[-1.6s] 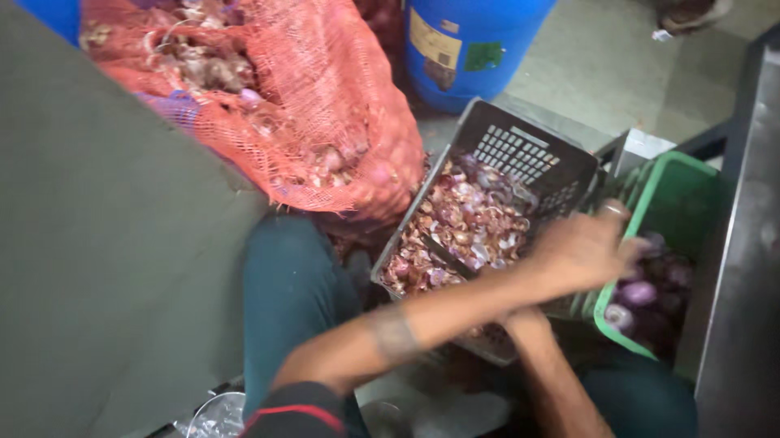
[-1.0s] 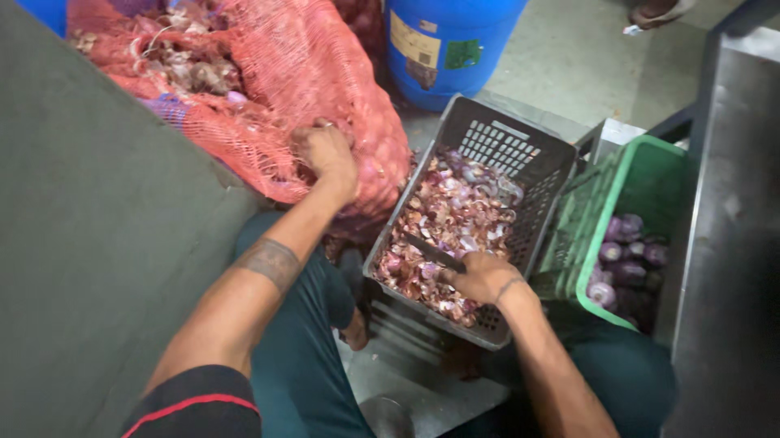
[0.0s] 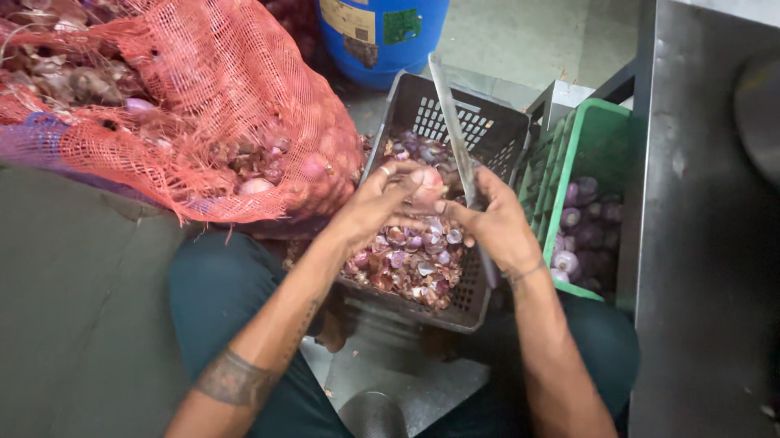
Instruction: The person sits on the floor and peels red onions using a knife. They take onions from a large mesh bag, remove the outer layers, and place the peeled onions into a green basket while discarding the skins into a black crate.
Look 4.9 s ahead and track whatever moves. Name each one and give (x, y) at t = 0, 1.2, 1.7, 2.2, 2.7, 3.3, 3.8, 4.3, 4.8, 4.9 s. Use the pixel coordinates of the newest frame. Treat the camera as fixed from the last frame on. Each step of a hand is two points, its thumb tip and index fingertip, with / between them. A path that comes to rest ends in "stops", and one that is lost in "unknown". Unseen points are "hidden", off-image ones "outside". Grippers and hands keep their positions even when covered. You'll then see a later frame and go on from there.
long kitchen knife: (462, 164) (472, 153) (446, 148) (431, 141) (431, 145) (430, 143) (434, 142) (454, 130) (464, 128) (485, 133)
large red onion: (425, 187) (426, 184) (430, 189) (425, 190) (428, 190) (427, 180) (428, 178) (409, 158) (427, 185) (427, 183)
left hand: (420, 178)/(426, 170) (408, 198)/(425, 152) (409, 202)/(432, 155) (415, 208)/(433, 165) (420, 208)/(436, 164) (423, 195)/(429, 156) (444, 206)/(433, 155) (397, 163)/(391, 150) (435, 207)/(427, 162) (431, 201)/(427, 160)
right hand: (437, 207)/(444, 183) (481, 189)/(467, 194) (473, 195)/(459, 201) (433, 217)/(445, 200) (429, 223)/(448, 203) (433, 208)/(438, 197) (453, 180)/(445, 223) (469, 177)/(456, 200) (455, 189)/(457, 185) (470, 187)/(469, 189)

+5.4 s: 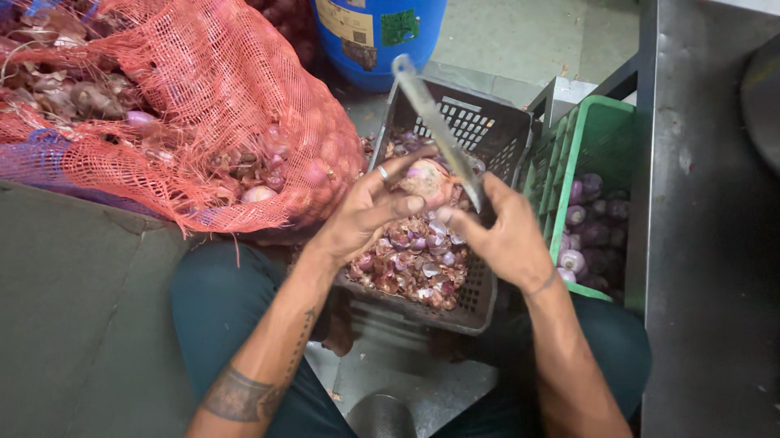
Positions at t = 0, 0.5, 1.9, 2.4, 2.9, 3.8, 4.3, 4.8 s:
long kitchen knife: (448, 144) (436, 144) (435, 135) (460, 154) (442, 132) (426, 146) (420, 150) (415, 170)
large red onion: (427, 184) (430, 195) (420, 174) (405, 181) (410, 199) (416, 184) stops
left hand: (418, 203)/(430, 151) (418, 215)/(439, 169) (422, 189)/(408, 155) (433, 205)/(401, 152) (441, 225)/(425, 182) (417, 215)/(417, 154) (416, 220)/(419, 159) (416, 216)/(421, 159)
right hand: (441, 214)/(468, 207) (427, 225)/(461, 197) (456, 181)/(442, 201) (456, 193)/(486, 191) (447, 194)/(453, 198) (437, 210)/(464, 198) (435, 213)/(462, 205) (447, 198)/(453, 215)

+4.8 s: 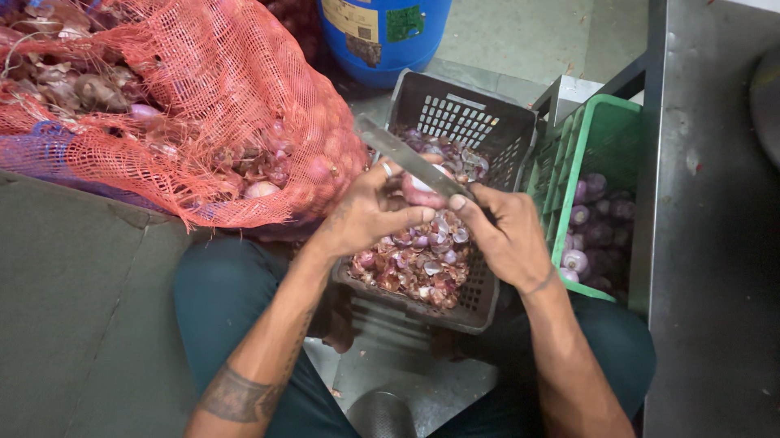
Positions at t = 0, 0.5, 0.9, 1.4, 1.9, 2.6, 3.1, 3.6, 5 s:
long kitchen knife: (427, 173) (423, 163) (470, 144) (489, 166) (473, 160) (444, 150) (432, 149) (449, 139) (448, 145)
large red onion: (425, 187) (421, 185) (426, 170) (462, 189) (453, 198) (433, 190) (428, 188) (433, 170) (432, 176)
left hand: (428, 218)/(433, 162) (429, 213)/(422, 154) (424, 202)/(418, 151) (422, 183)/(435, 168) (450, 232)/(443, 159) (435, 221)/(436, 162) (431, 219)/(432, 160) (421, 186)/(436, 170) (435, 199)/(431, 148)
right hand: (459, 201)/(463, 219) (453, 200)/(461, 210) (478, 193)/(506, 206) (474, 196)/(466, 166) (452, 214)/(458, 187) (451, 220)/(484, 213) (439, 220)/(476, 207) (440, 192)/(459, 192) (452, 190)/(458, 197)

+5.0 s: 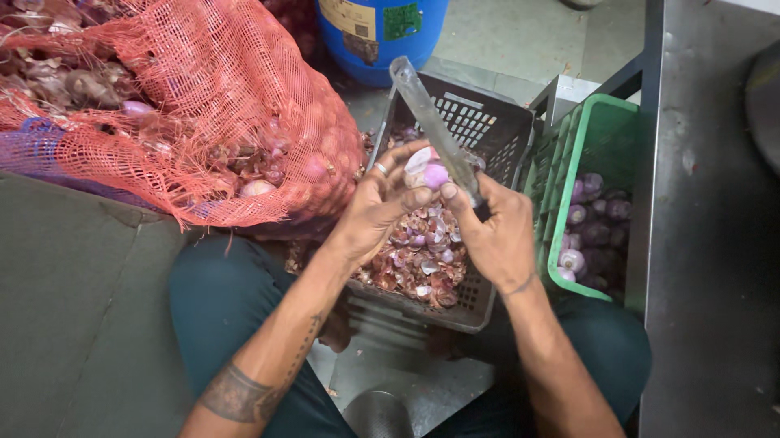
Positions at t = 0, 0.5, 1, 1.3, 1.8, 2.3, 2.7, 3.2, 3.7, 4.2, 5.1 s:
long kitchen knife: (442, 140) (445, 137) (443, 147) (439, 143) (421, 166) (438, 144) (426, 164) (465, 145) (475, 136) (470, 126) (467, 135)
large red onion: (427, 172) (430, 172) (412, 161) (415, 169) (413, 170) (423, 177) (405, 166) (424, 179) (435, 192) (437, 197) (426, 185)
left hand: (429, 195)/(426, 144) (435, 201)/(430, 146) (424, 188)/(408, 135) (422, 200)/(415, 143) (419, 201)/(402, 162) (424, 203)/(428, 149) (423, 186)/(404, 147) (443, 210)/(412, 148) (437, 213)/(421, 169) (439, 216)/(423, 174) (441, 207)/(422, 174)
right hand: (447, 185)/(453, 193) (451, 183)/(457, 196) (473, 172)/(469, 224) (444, 190)/(463, 202) (444, 193)/(465, 225) (444, 186)/(462, 209) (448, 197)/(447, 203) (451, 195)/(435, 180) (457, 214)/(445, 177) (464, 215)/(448, 175) (451, 205)/(451, 176)

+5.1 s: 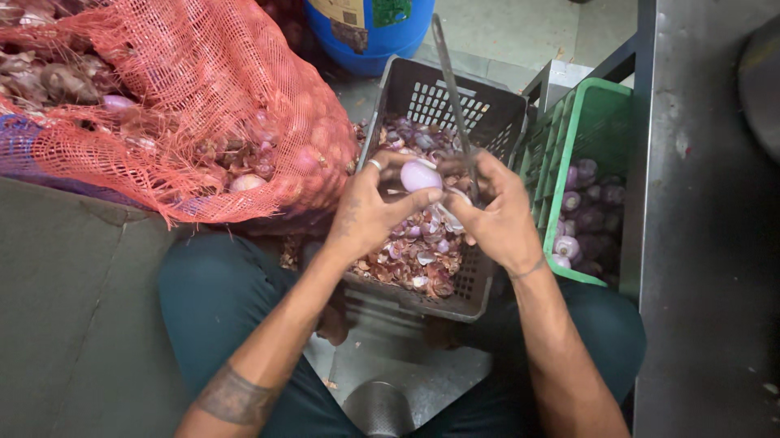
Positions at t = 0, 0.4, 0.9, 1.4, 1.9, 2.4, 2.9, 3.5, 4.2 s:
long kitchen knife: (461, 125) (458, 127) (464, 120) (476, 124) (461, 127) (487, 117) (459, 135) (448, 133) (436, 155)
large red onion: (420, 178) (420, 182) (420, 177) (408, 165) (415, 166) (415, 174) (419, 170) (421, 160) (395, 155)
left hand: (436, 199)/(417, 166) (438, 209)/(413, 165) (433, 201)/(414, 157) (391, 161)/(409, 161) (390, 159)/(420, 165) (400, 164)/(427, 174) (405, 173)/(419, 148) (419, 177)/(417, 136) (390, 161)/(393, 132)
right hand: (446, 197)/(445, 168) (447, 192)/(448, 174) (461, 189)/(452, 180) (460, 185)/(469, 195) (440, 184)/(446, 196) (464, 176)/(465, 190) (460, 188)/(473, 199) (462, 180)/(443, 191) (425, 193)/(439, 196)

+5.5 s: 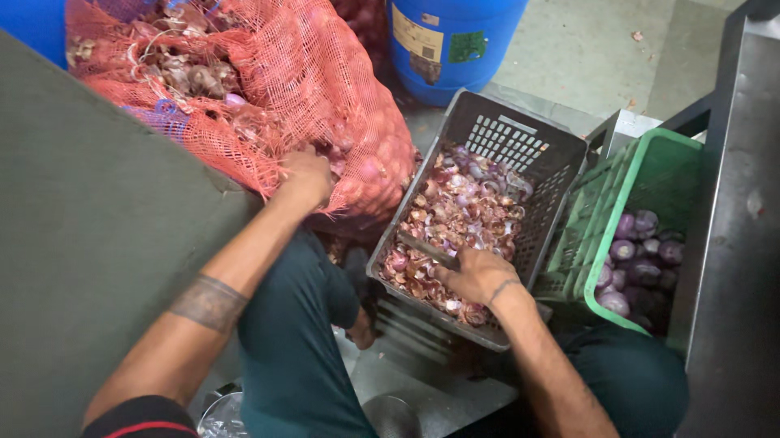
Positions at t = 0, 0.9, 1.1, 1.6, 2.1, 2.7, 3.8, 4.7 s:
long kitchen knife: (441, 257) (483, 214) (483, 201) (446, 174) (483, 156) (483, 195) (464, 151) (455, 153)
small red onion: hidden (468, 224) (454, 215) (434, 209) (429, 192) (426, 190) (447, 170) (447, 174)
left hand: (319, 198)/(314, 177) (453, 214)/(463, 209) (453, 224)/(455, 199) (435, 187)/(452, 224) (438, 192)/(456, 192) (432, 193)/(444, 179) (439, 218)/(456, 165) (442, 213)/(451, 163)
right hand: (437, 273)/(465, 269) (475, 202)/(466, 207) (466, 204)/(470, 207) (436, 225)/(449, 201) (467, 198)/(466, 197) (478, 223)/(501, 220) (458, 228)/(481, 212) (458, 219)/(467, 195)

